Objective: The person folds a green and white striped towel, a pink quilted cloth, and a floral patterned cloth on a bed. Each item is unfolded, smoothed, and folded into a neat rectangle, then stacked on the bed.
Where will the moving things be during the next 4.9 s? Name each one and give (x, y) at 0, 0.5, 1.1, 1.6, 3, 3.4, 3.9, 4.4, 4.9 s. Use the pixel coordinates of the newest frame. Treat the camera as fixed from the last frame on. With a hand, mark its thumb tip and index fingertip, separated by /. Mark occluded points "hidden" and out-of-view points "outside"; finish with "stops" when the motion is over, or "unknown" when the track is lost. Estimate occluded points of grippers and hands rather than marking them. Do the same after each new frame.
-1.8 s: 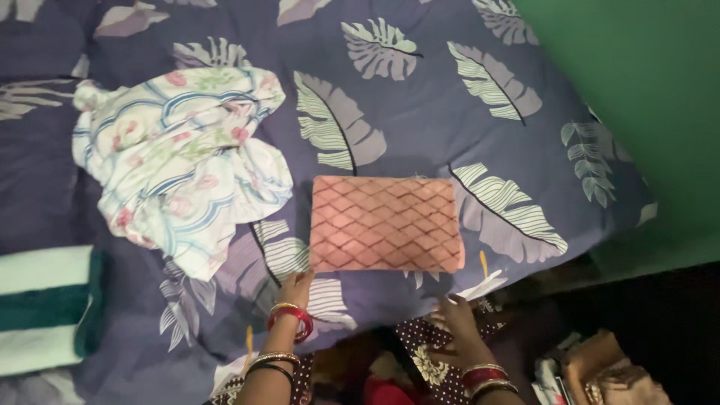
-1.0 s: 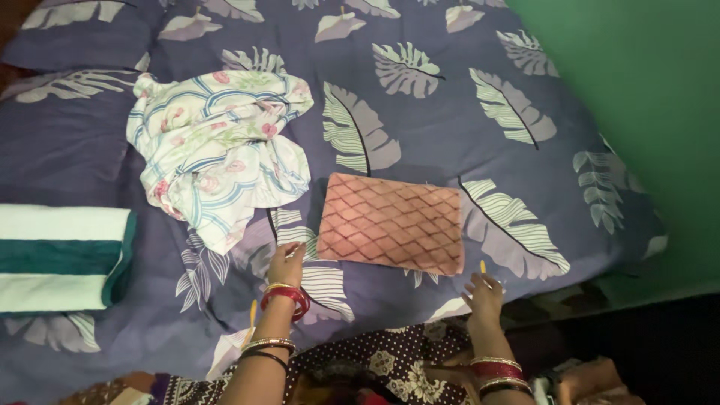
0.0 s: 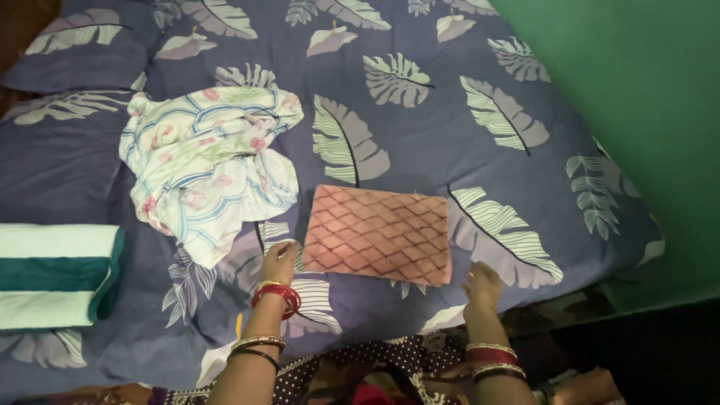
pink quilted cloth: (377, 235) (377, 235) (377, 235) (388, 228) (410, 180) (405, 219) stops
stack of folded tan cloths: (579, 389) (579, 389) (579, 389) (579, 389) (579, 389) (579, 389) outside (628, 402) (630, 398)
left hand: (296, 244)/(291, 243) (304, 238)/(298, 238) (266, 245)/(263, 245) (268, 294)/(269, 291) (347, 201)/(365, 179) (379, 249)/(379, 251) (604, 334)/(573, 325) (593, 343)/(564, 338) (598, 344)/(576, 347)
right hand: (474, 265)/(478, 262) (480, 266)/(484, 263) (449, 246)/(443, 252) (452, 258)/(445, 238) (481, 293)/(477, 265) (592, 385)/(581, 371) outside outside outside

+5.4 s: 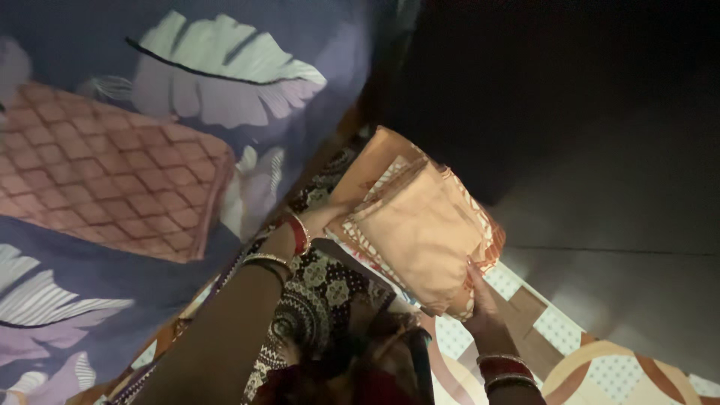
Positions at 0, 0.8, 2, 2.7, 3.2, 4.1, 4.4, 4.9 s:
pink quilted cloth: (107, 172) (107, 172) (107, 172) (107, 172) (174, 237) (403, 271) stops
stack of folded tan cloths: (414, 223) (261, 175) (207, 110) (202, 81) stops
left hand: (350, 204)/(358, 207) (78, 178)/(118, 179) (69, 108)/(107, 114) (109, 136)/(120, 144) (20, 221)/(50, 217) (287, 241)/(260, 199) (199, 242)/(175, 215) outside
right hand: (472, 262)/(447, 255) (281, 241)/(278, 232) (219, 125)/(231, 131) (284, 153)/(308, 162) (194, 264)/(198, 257) (495, 330)/(532, 337) (483, 298)/(490, 284) (205, 287)/(203, 257)

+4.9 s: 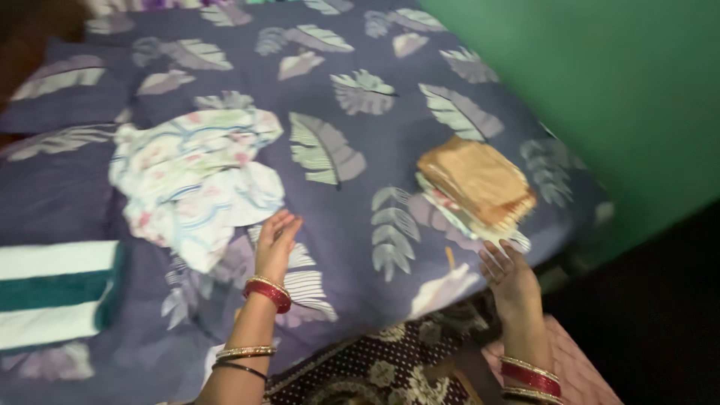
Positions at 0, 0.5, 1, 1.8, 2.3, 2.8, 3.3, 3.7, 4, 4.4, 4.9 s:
green and white striped towel: (54, 294) (54, 294) (54, 294) (74, 276) (66, 272) (57, 276) (93, 269) (201, 302) (317, 336) (451, 338) (525, 375)
left hand: (296, 221)/(286, 211) (63, 245)/(69, 237) outside (2, 293)/(2, 303) (8, 285)/(12, 294) (20, 284)/(17, 294) (26, 269)/(59, 272) (126, 267)/(146, 264) (240, 282)/(257, 274) (395, 272)/(399, 266) (496, 305)/(490, 303)
right hand: (511, 251)/(500, 243) (329, 225)/(324, 221) (228, 205)/(230, 203) (126, 254)/(158, 261) (110, 260)/(132, 271) (73, 269)/(95, 273) (118, 271)/(149, 264) (248, 328)/(272, 315) (380, 389)/(394, 377) (527, 404)/(520, 403) outside

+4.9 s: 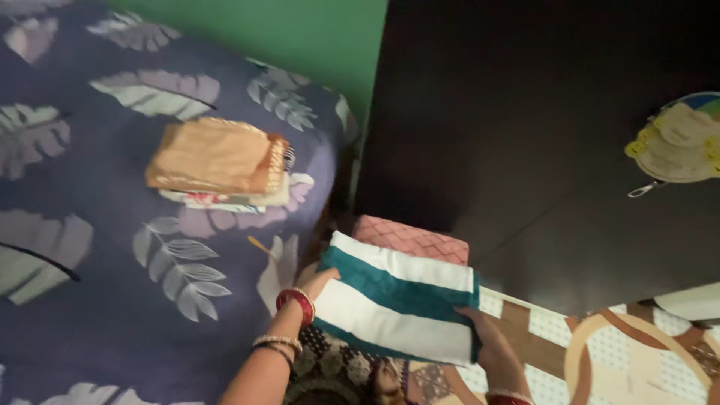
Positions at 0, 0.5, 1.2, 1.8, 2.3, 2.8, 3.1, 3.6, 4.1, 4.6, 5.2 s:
stack of folded tan cloths: (219, 161) (219, 161) (219, 161) (219, 161) (250, 166) (256, 166) (255, 166) (242, 191) (225, 178) (331, 183) (417, 236)
green and white striped towel: (396, 299) (433, 252) stops
left hand: (338, 273)/(335, 272) (348, 266)/(333, 250) (213, 225)/(208, 219) (118, 161)/(105, 162) (211, 163)/(181, 160) (216, 163)/(226, 180) (213, 167)/(218, 190) (188, 213)/(196, 227) (163, 183)/(167, 196) (277, 180)/(277, 194) (376, 233)/(363, 234)
right hand: (460, 308)/(455, 313) (482, 289)/(488, 285) (408, 189)/(406, 186) (334, 155)/(337, 168) (273, 151)/(287, 164) (282, 150)/(284, 167) (283, 146)/(283, 162) (264, 163)/(269, 180) (276, 170)/(277, 178) (386, 186)/(379, 191) (467, 238)/(459, 246)

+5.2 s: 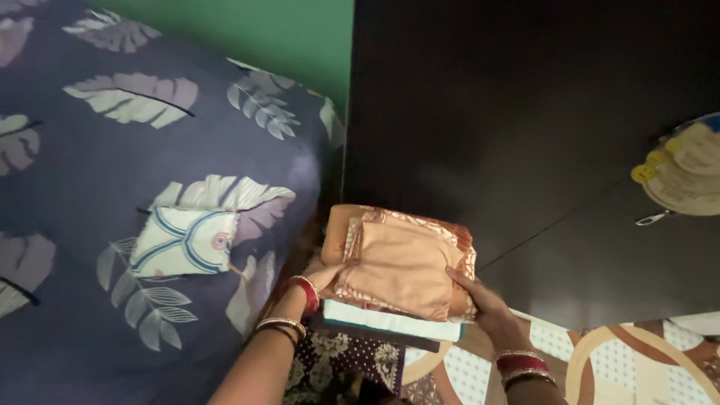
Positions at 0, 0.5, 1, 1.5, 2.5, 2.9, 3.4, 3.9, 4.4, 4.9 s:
stack of folded tan cloths: (399, 263) (410, 282) (411, 273) (415, 262) (436, 239) stops
left hand: (353, 261)/(342, 258) (370, 286)/(352, 270) (364, 268)/(335, 252) (307, 296)/(279, 277) outside outside outside outside unknown
right hand: (452, 270)/(445, 275) (456, 278)/(462, 271) (402, 273)/(424, 248) (399, 256)/(410, 235) (244, 334)/(255, 316) outside outside outside unknown

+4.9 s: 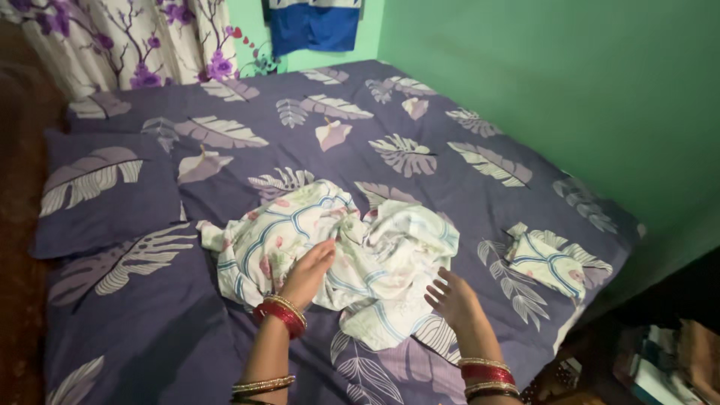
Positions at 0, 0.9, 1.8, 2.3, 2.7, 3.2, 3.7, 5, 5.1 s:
large white floral cloth: (338, 259) (358, 258) (378, 224) (427, 159) (381, 78) (342, 100) (347, 83) (353, 184) (357, 191)
left hand: (331, 256)/(334, 243) (320, 224)/(317, 214) (390, 198)/(385, 196) (300, 74)/(299, 73) outside outside outside outside (393, 9)/(386, 16)
right hand: (447, 272)/(440, 272) (363, 251)/(377, 247) (414, 181)/(410, 184) outside (501, 38)/(520, 9) (477, 126)/(486, 125) outside (456, 50)/(442, 19) (407, 60)/(395, 22)

